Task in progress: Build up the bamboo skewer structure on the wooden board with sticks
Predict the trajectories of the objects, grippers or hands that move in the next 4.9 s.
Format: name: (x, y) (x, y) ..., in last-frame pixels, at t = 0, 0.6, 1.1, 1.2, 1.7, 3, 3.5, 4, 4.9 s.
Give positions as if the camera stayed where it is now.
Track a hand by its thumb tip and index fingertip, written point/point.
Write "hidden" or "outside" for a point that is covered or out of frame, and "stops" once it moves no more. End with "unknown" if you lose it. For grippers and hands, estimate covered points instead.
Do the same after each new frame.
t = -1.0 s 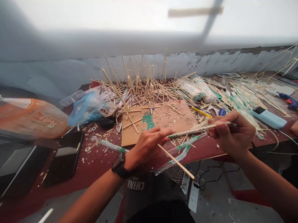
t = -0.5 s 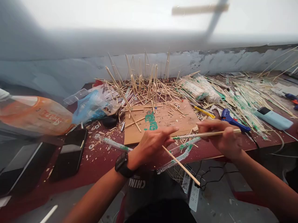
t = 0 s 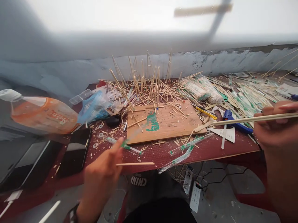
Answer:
long bamboo stick: (133, 164) (108, 130) (110, 144) stops
clear and green plastic wrapper: (132, 136) (113, 126) (107, 138) stops
bamboo stick: (254, 118) (203, 128) (189, 131) (188, 126) (185, 119) (180, 109) (175, 110) (175, 111) (174, 109)
bamboo stick: (254, 120) (203, 130) (189, 132) (188, 127) (185, 121) (175, 110) (173, 111) (177, 126) (177, 126)
left hand: (120, 151)/(123, 140) (105, 136)/(95, 125) (175, 138)/(175, 138) (184, 136)/(178, 148) (165, 116)/(173, 122) (179, 117)/(185, 127) (168, 118)/(168, 115) (168, 120)/(170, 118) (168, 116)/(166, 124)
right hand: outside/(259, 121) (227, 113)/(209, 125) (191, 123)/(181, 136) (191, 116)/(180, 131) (208, 104)/(215, 120) (181, 98)/(182, 105) (182, 99)/(180, 104) (183, 101)/(179, 105) (191, 116)/(190, 120)

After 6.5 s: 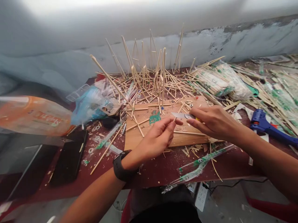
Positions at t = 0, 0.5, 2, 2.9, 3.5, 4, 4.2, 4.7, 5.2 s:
bamboo stick: (178, 114) (181, 118) (180, 111) (175, 119) (180, 118) (182, 118) (182, 119) (181, 119) (176, 116)
yellow utility knife: (193, 117) (193, 123) (197, 113) (241, 90) (198, 123) (197, 122) (199, 121) (203, 114) (201, 108)
left hand: (180, 121)/(184, 126) (183, 124)/(178, 135) (181, 116)/(184, 125) (184, 122)/(185, 132) (182, 125)/(187, 132) (182, 127)/(183, 138) (183, 127)/(188, 135) (184, 121)/(191, 130) (179, 117)/(187, 126)
right hand: (187, 121)/(195, 123) (185, 123)/(190, 126) (186, 113)/(192, 117) (222, 93)/(237, 98) (189, 125)/(196, 128) (190, 126)/(196, 124) (190, 124)/(201, 121) (192, 119)/(205, 112) (187, 111)/(203, 106)

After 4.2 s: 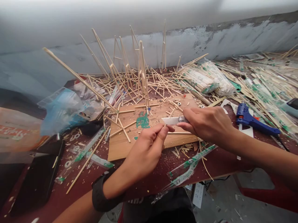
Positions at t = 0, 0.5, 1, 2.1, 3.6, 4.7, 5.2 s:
bamboo stick: (169, 119) (163, 122) (159, 120) (165, 122) (165, 139) (161, 134) (162, 127)
yellow utility knife: (186, 120) (190, 112) (188, 106) (181, 113) (220, 113) stops
left hand: (169, 128)/(176, 136) (170, 121)/(178, 131) (165, 117)/(173, 127) (172, 123)/(177, 130) (166, 139)/(162, 148) (163, 135)/(168, 119) (157, 125)/(162, 110)
right hand: (177, 124)/(189, 120) (178, 118)/(193, 109) (174, 110)/(190, 104) (166, 118)/(183, 113) (169, 139)/(178, 141) (176, 116)/(175, 116) (176, 121)/(179, 125)

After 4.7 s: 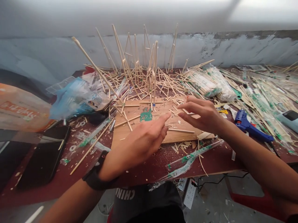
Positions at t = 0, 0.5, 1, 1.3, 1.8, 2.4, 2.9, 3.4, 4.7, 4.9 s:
bamboo stick: (166, 125) (167, 120) (170, 120) (155, 121) stops
bamboo stick: (178, 130) (178, 130) (178, 130) (179, 126) (168, 110) (170, 110) (171, 112) (156, 124) (174, 128) (175, 132)
yellow utility knife: (222, 111) (222, 111) (222, 111) (222, 111) (212, 106) (188, 116) (190, 117) (266, 74) (211, 116) (211, 116)
left hand: (166, 128)/(172, 114) (160, 120)/(167, 106) (167, 126)/(172, 116) (164, 127)/(175, 120) (162, 118)/(165, 113) (170, 120)/(176, 121) (170, 123)/(172, 132) (158, 127)/(164, 134) (173, 135)/(169, 140) (172, 141)/(168, 149)
right hand: (179, 113)/(178, 113) (179, 118)/(181, 122) (187, 106)/(187, 110) (200, 103)/(198, 104) (200, 108)/(207, 109) (177, 118)/(186, 121) (177, 120)/(183, 122) (244, 75)/(223, 95) (174, 139)/(187, 139) (177, 146)/(190, 145)

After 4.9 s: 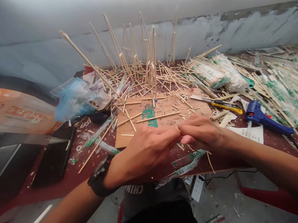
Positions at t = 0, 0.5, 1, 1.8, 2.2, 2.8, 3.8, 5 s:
bamboo stick: (157, 118) (157, 118) (167, 115) (166, 106) (152, 130) (169, 132) (174, 138) (178, 135)
bamboo stick: (179, 129) (173, 126) (157, 114) (154, 113) (141, 133) (151, 109) (150, 140) (153, 141)
left hand: (176, 138)/(172, 147) (173, 130)/(177, 125) (162, 119)/(161, 114) (162, 115)/(155, 102) (160, 113)/(151, 106) (155, 110)/(152, 110) (164, 115)/(151, 101) (168, 115)/(147, 97)
right hand: (182, 145)/(197, 142) (187, 107)/(200, 115) (177, 112)/(178, 115) (162, 88)/(177, 96) (150, 101)/(160, 107) (154, 111)/(164, 120) (155, 115)/(166, 122) (157, 110)/(165, 117)

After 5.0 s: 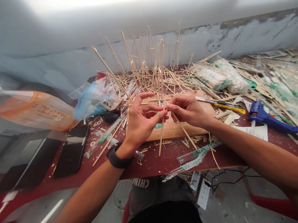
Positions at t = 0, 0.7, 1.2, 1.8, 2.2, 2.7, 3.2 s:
bamboo stick: (183, 130) (181, 131) (179, 132) (179, 131) (179, 130) (178, 131) (177, 132)

